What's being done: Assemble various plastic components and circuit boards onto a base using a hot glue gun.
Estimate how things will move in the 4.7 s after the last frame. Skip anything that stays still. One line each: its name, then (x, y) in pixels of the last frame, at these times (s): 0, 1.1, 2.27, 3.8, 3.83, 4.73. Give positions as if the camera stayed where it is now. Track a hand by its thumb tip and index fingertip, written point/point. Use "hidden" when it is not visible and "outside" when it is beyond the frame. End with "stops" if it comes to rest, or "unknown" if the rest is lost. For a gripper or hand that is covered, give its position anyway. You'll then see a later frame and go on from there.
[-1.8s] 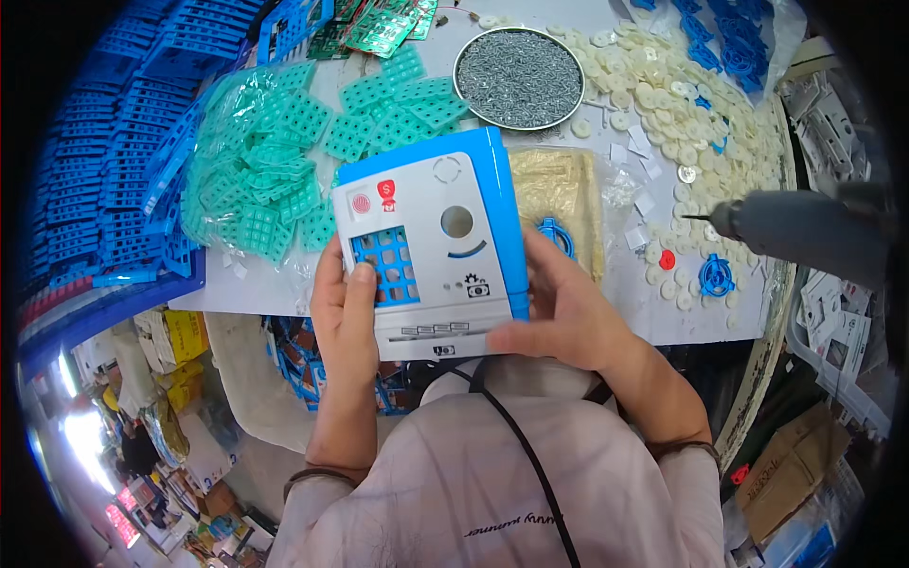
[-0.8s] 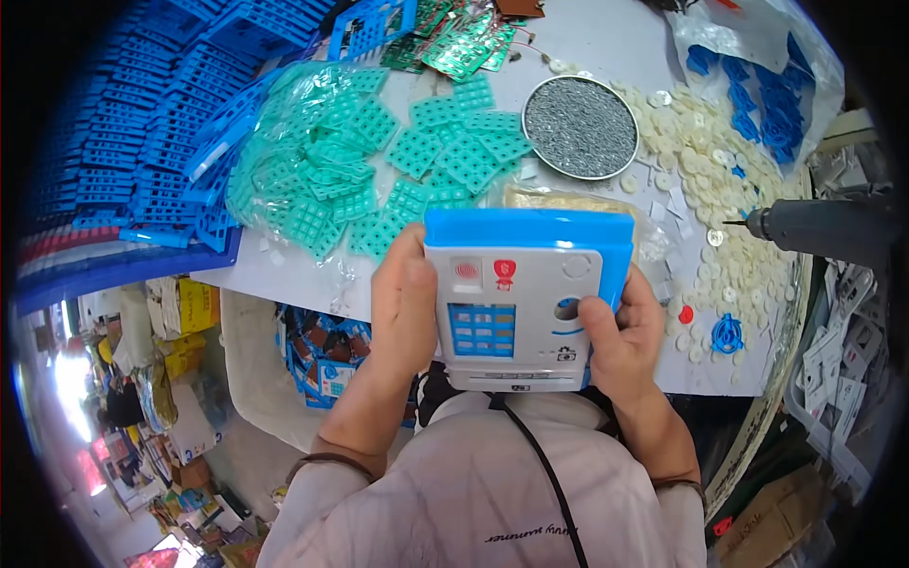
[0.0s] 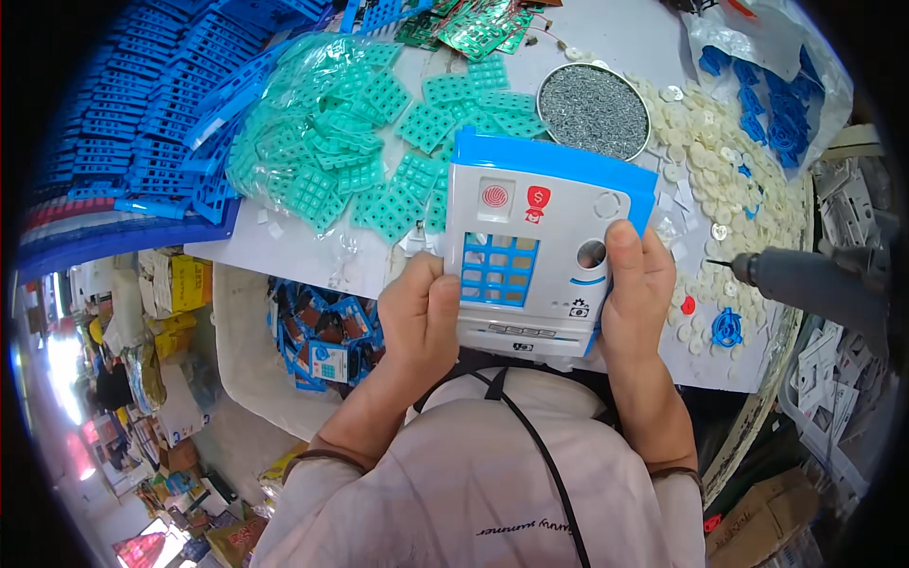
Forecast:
blue and white plastic panel: (540, 244) (539, 216) (580, 253) (574, 249) stops
small white plastic disc: hidden hidden hidden (611, 372) (608, 375) (590, 276)
left hand: (447, 278)/(451, 294) (436, 238)/(461, 240) (529, 239)/(514, 179) (601, 363)/(588, 382) (601, 361)/(588, 380) (563, 306)/(584, 280)
right hand: (619, 225)/(583, 215) (585, 291)/(575, 270) (631, 262)/(645, 204) (626, 378)/(627, 364) (621, 379)/(623, 362) (598, 277)/(613, 284)

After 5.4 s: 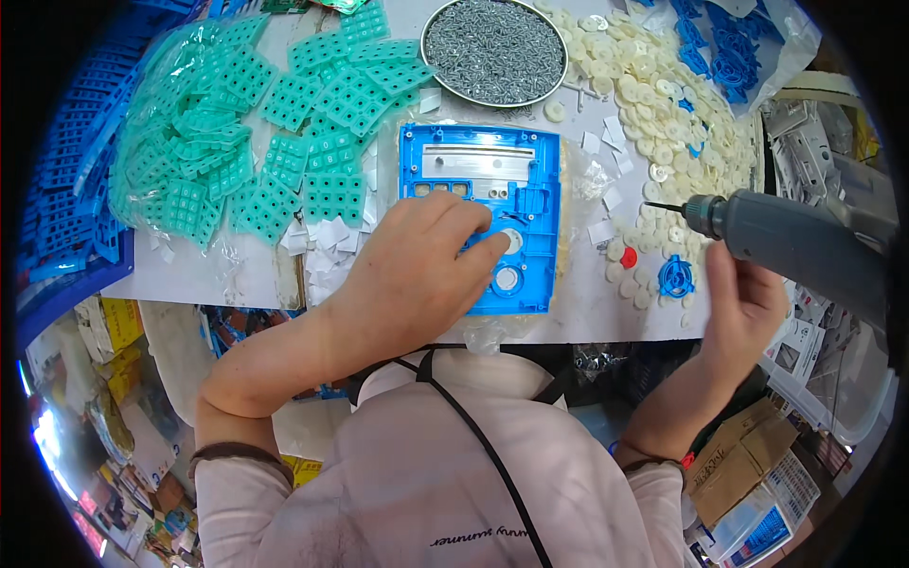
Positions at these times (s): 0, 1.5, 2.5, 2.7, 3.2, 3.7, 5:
gray electric screwdriver: (802, 246) (773, 298) (764, 367) (756, 364) (722, 305) (697, 319) (823, 207)
left hand: (476, 276)/(500, 244) (524, 190)/(520, 174) (493, 319)/(511, 259) (494, 316)/(513, 258) (500, 303)/(508, 264) (501, 304)/(506, 267) (315, 89)/(321, 112)
right hand: (711, 251)/(723, 229) (742, 362)/(750, 240) (717, 435)/(729, 344) (676, 437)/(711, 339) (600, 330)/(630, 248) (530, 308)/(569, 256) (784, 363)/(827, 353)

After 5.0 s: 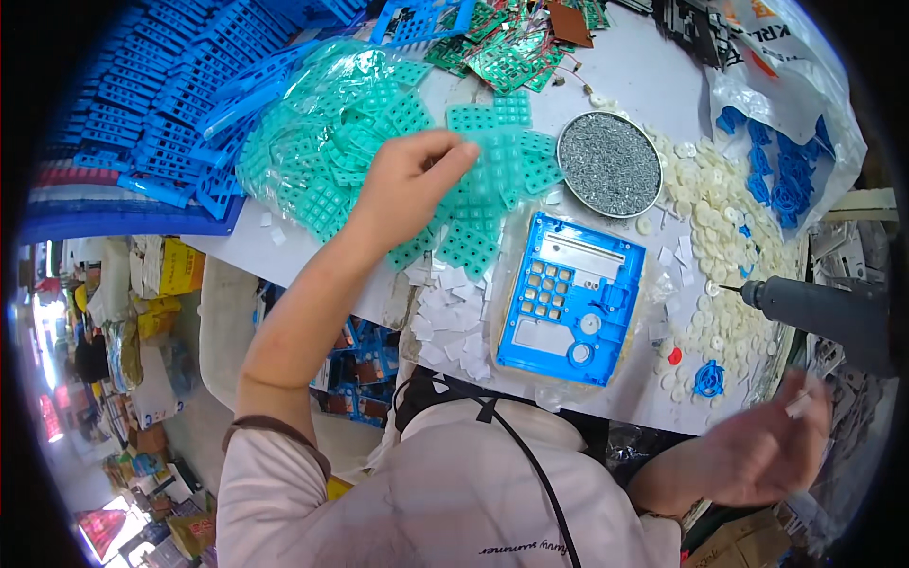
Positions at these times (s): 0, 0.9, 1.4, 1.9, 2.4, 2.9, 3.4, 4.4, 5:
green rubber keypad: (490, 168) (543, 295) stops
brown circuit board with wires: hidden hidden hidden hidden hidden (476, 60) outside (466, 250) (434, 264)
left hand: (473, 158)/(469, 177) (497, 320)/(509, 304) (488, 289)/(500, 273) (510, 79)/(503, 59) (498, 75)/(492, 52) (457, 38)/(451, 36) outside (475, 276)/(494, 248) (447, 292)/(471, 260)
right hand: (775, 427)/(810, 421) (543, 294)/(539, 272) (539, 290)/(535, 263) (514, 377)/(534, 285) (507, 376)/(531, 281) (505, 371)/(529, 283) (511, 366)/(534, 280) (585, 304)/(576, 238) (686, 398)/(658, 387)

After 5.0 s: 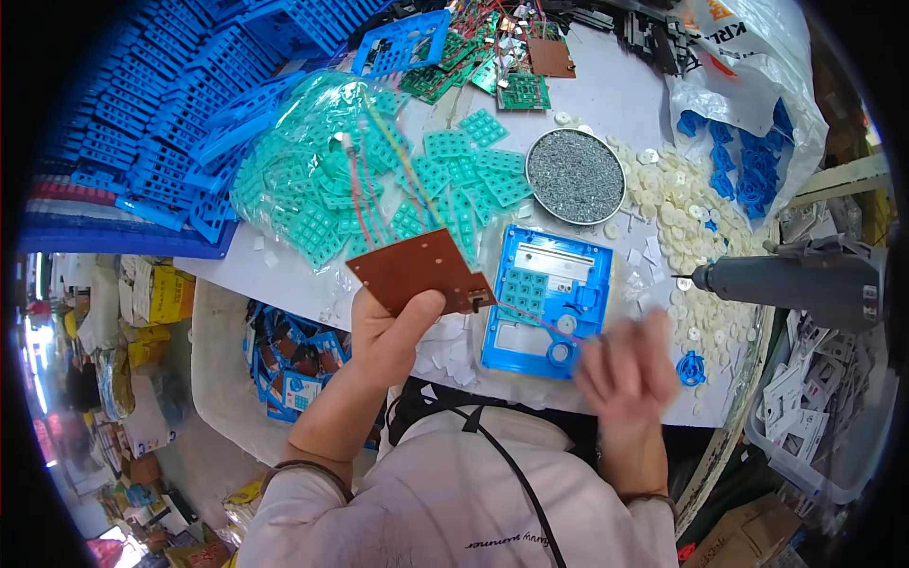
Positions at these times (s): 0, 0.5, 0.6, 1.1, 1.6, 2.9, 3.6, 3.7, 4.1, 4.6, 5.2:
brown circuit board with wires: (419, 273) (517, 379) (501, 365) (528, 330) (535, 300) (530, 297) stops
left hand: (431, 297)/(451, 268) (511, 406)/(534, 389) (500, 386)/(522, 375) (491, 387)/(517, 373) (489, 410)/(513, 377) (475, 329)/(472, 323) (480, 339)/(499, 317) (480, 339)/(499, 318) (531, 230)/(529, 218) (574, 153)/(557, 150) (512, 321)/(513, 319)
right hand: (660, 376)/(630, 366) (558, 406)/(538, 372) (556, 380)/(528, 365) (544, 332)/(545, 307) (551, 297)/(554, 279) (550, 288)/(557, 268) (550, 290)/(559, 260) (552, 301)/(555, 253) (511, 390)/(531, 313) (507, 381)/(528, 311) (522, 377)/(528, 311)

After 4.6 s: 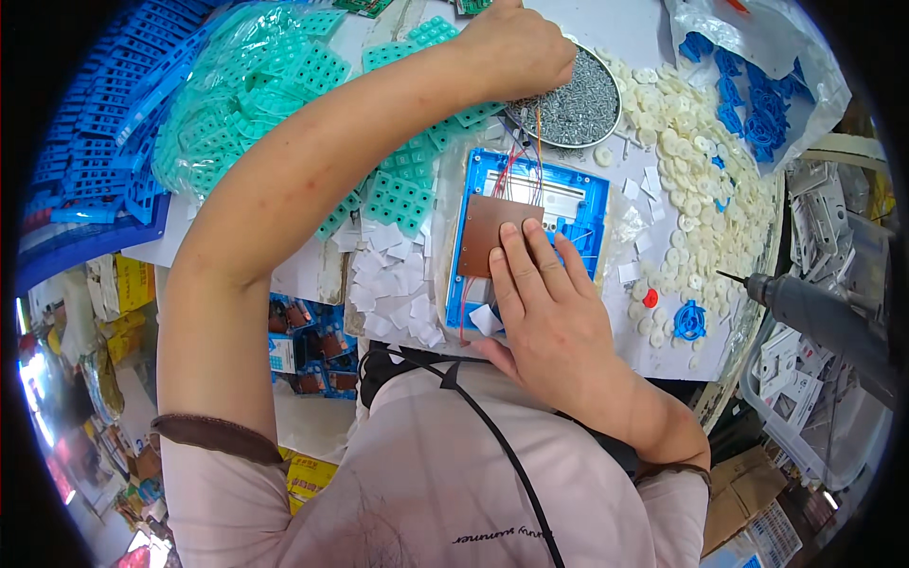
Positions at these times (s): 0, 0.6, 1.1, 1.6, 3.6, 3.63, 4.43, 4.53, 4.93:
gray electric screwdriver: (824, 319) (824, 319) (817, 241) (703, 333) (717, 257) (717, 259) (703, 309) (694, 308) (690, 304)
left hand: (557, 65)/(535, 62) (484, 271)/(484, 268) (482, 286)/(481, 282) (481, 287)/(485, 280) (478, 290)/(472, 291) (479, 290)/(472, 291) (487, 280)/(480, 278) (490, 281)/(478, 281) (488, 274)/(481, 270)
right hand: (481, 340)/(503, 256) (500, 336)/(503, 257) (805, 260)/(794, 120) (537, 366)/(571, 240) (581, 236)/(615, 158) (582, 239)/(615, 160) (577, 305)/(600, 187) (561, 311)/(581, 191) (548, 332)/(572, 212)

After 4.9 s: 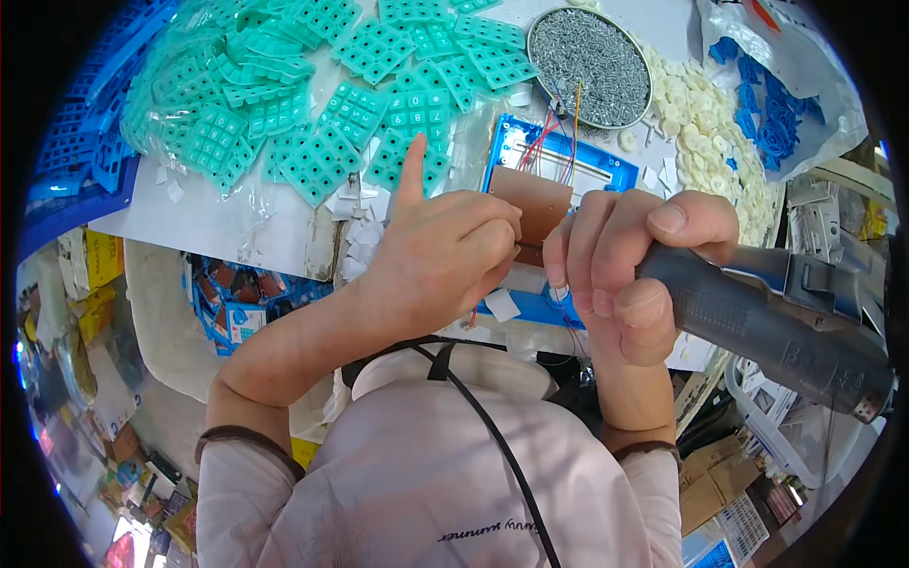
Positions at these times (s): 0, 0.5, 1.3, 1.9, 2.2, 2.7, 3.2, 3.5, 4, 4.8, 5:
gray electric screwdriver: (739, 315) (763, 317) (748, 284) (744, 394) (730, 349) (716, 352) (743, 382) (743, 239) (729, 213) (835, 293) (835, 293)
left hand: (501, 252)/(498, 249) (502, 256)/(491, 260) (513, 264)/(503, 258) (513, 293)/(511, 282) (448, 235)/(423, 240) (483, 264)/(482, 258) (496, 274)/(490, 258) (490, 290)/(487, 258) (495, 299)/(482, 261) (423, 220)/(421, 211) (456, 229)/(467, 211)
right hand: (628, 341)/(666, 212) (667, 297)/(713, 181) (588, 230)/(641, 171) (641, 464)/(704, 339) (574, 351)/(632, 260) (544, 353)/(595, 268) (602, 449)/(653, 305) (564, 204)/(604, 117) (498, 186)/(541, 135) (512, 319)/(509, 295) (533, 287)/(535, 271)

